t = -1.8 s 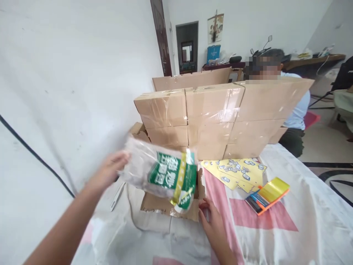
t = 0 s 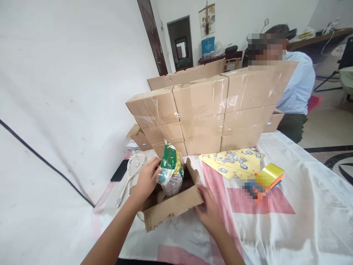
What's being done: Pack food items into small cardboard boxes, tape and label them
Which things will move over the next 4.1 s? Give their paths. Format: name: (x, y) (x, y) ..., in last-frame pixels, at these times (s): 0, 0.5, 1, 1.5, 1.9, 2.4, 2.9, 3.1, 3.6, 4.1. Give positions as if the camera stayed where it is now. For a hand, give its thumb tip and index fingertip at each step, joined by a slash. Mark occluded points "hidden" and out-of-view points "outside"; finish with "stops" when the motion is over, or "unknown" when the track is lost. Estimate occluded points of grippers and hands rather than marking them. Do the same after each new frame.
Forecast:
green and clear food packet: (172, 171) (182, 183) (171, 186) (171, 186) (171, 186) hidden hidden hidden hidden hidden
small cardboard box with torn flaps: (168, 197) (164, 193) (165, 195) (172, 190) (175, 186) (176, 181) (176, 181) stops
orange and blue tape dispenser with yellow roll: (264, 181) (264, 181) (264, 181) (264, 181) (264, 181) (264, 181) (247, 183) (238, 185) (225, 186) (240, 193)
left hand: (163, 164)/(164, 169) (181, 183)/(174, 187) (122, 212)/(122, 206) (164, 209)/(157, 190) (156, 182)/(153, 169) (181, 188)/(182, 174) (175, 185)/(182, 174) (187, 190)/(191, 181) (204, 207)/(208, 198) (213, 221)/(209, 220)
right hand: (194, 203)/(195, 190) (196, 201)/(196, 195) (200, 190)/(195, 177) (190, 194)/(187, 174) (192, 178)/(196, 164) (211, 176)/(210, 168) unknown

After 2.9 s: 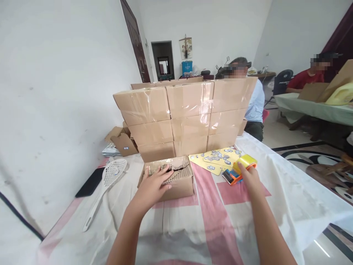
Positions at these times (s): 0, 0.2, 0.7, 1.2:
orange and blue tape dispenser with yellow roll: (234, 173) (228, 174) (220, 175) (232, 181)
left hand: (168, 184)/(175, 172) (183, 183)/(186, 175) (203, 197)/(205, 189) (212, 212)/(207, 213)

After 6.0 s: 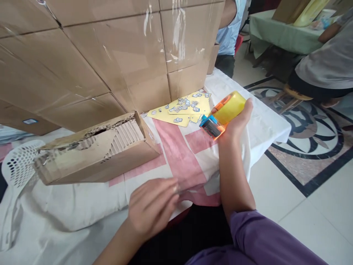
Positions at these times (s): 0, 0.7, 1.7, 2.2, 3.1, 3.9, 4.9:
orange and blue tape dispenser with yellow roll: hidden (207, 120) (190, 127) stops
strip of clear tape: (186, 173) (170, 170) (163, 168) (159, 167) (140, 167) (74, 235) hidden
left hand: (175, 196)/(180, 195) (168, 174)/(171, 165) (160, 172)/(165, 173) (154, 173)/(161, 175) (140, 169)/(142, 158) (38, 213)/(48, 211) (32, 162)/(21, 171)

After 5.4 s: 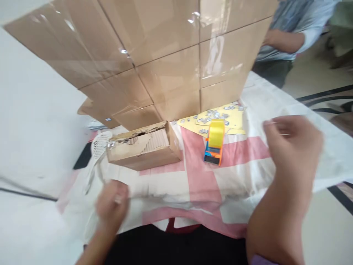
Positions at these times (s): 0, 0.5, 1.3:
orange and blue tape dispenser with yellow roll: (215, 141) (218, 140) (243, 130)
left hand: (132, 185)/(131, 191) (211, 150)/(209, 152) (238, 158)/(239, 156)
right hand: (269, 124)/(271, 123) (219, 134)/(217, 144) (265, 122)/(254, 143)

